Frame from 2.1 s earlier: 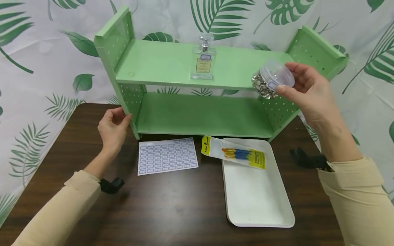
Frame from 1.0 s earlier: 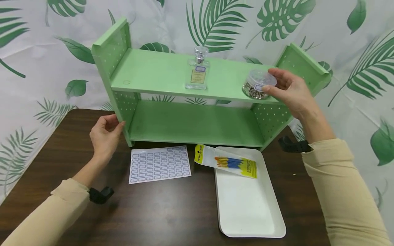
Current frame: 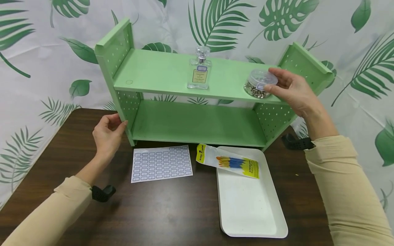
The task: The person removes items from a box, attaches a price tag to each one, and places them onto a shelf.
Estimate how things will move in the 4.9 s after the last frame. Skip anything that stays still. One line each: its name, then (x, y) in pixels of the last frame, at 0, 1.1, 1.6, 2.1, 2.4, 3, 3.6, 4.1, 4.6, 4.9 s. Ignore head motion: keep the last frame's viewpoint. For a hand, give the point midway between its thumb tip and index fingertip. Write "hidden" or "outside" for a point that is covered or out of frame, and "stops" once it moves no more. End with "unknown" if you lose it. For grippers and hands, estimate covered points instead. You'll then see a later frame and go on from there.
left hand: (125, 119) (125, 119) (126, 118) (125, 118) (125, 118) (125, 119) (122, 120) (150, 144) (193, 159) (201, 161)
right hand: (269, 79) (297, 116) (281, 147) (275, 163) (272, 166) stops

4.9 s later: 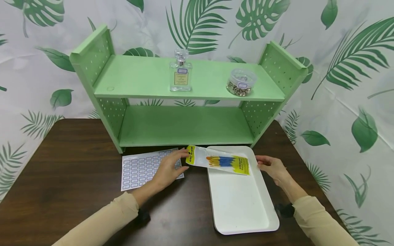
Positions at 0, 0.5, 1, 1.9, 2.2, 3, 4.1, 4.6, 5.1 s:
yellow and clear pack of paintbrushes: (218, 161) (218, 160) (218, 161) (184, 183) (173, 190) (159, 200) stops
left hand: (191, 162) (193, 164) (192, 165) (146, 187) (133, 195) (122, 210) (122, 170) (125, 159) (127, 161)

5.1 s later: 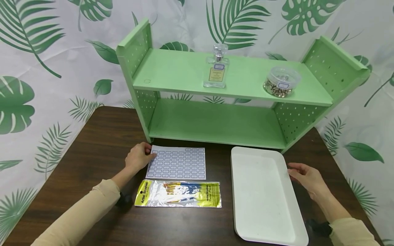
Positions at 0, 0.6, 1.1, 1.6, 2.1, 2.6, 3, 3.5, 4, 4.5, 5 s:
left hand: (155, 152) (156, 152) (156, 152) (155, 152) (155, 149) (154, 147) (157, 146) (157, 145) (159, 145) stops
right hand: (290, 167) (224, 151) (208, 154) (205, 156) (208, 156) (209, 143) (195, 145) (195, 146) stops

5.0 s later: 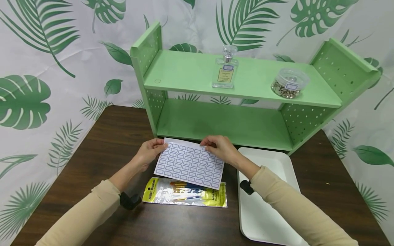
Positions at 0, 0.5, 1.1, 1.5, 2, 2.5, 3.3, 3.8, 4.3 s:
sheet of blue-bordered price labels: (190, 163) (188, 164) (191, 168) (191, 169) (191, 170) (193, 173) stops
left hand: (169, 145) (168, 147) (171, 148) (171, 148) (171, 149) (173, 150) stops
right hand: (204, 147) (203, 148) (206, 153) (207, 154) (206, 154) (208, 157) stops

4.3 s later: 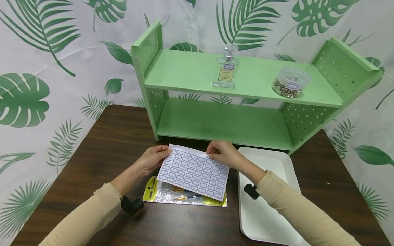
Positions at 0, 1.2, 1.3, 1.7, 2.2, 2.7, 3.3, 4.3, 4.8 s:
sheet of blue-bordered price labels: (194, 172) (188, 170) (186, 167) (184, 159) stops
small blue-bordered price sticker: (209, 156) (209, 153) (208, 149) (212, 158) (211, 167) (209, 171) (208, 179) (204, 182) (203, 180)
left hand: (173, 151) (169, 154) (167, 152) (164, 145) (161, 145) (193, 164) (208, 179) (202, 180) (201, 185)
right hand: (210, 156) (209, 150) (211, 147) (214, 154) (214, 164) (212, 169) (210, 176) (210, 181) (209, 184)

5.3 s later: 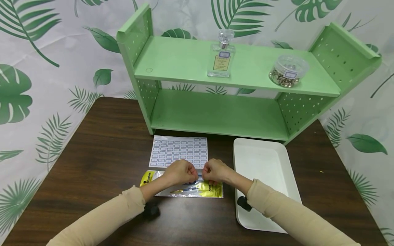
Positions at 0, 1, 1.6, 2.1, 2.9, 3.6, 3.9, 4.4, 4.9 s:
yellow and clear pack of paintbrushes: (182, 187) (182, 187) (182, 187) (182, 187) (182, 185) (182, 185) (182, 186) (187, 174) (197, 140)
small blue-bordered price sticker: (199, 174) (200, 174) (201, 174) (200, 174) (202, 176) (202, 178) (203, 178) (207, 170) (216, 139)
left hand: (198, 179) (199, 180) (198, 180) (198, 179) (174, 149) (145, 110) (148, 106) stops
right hand: (206, 178) (207, 179) (207, 179) (208, 178) (207, 177) (207, 180) (207, 180) (212, 170) (220, 140)

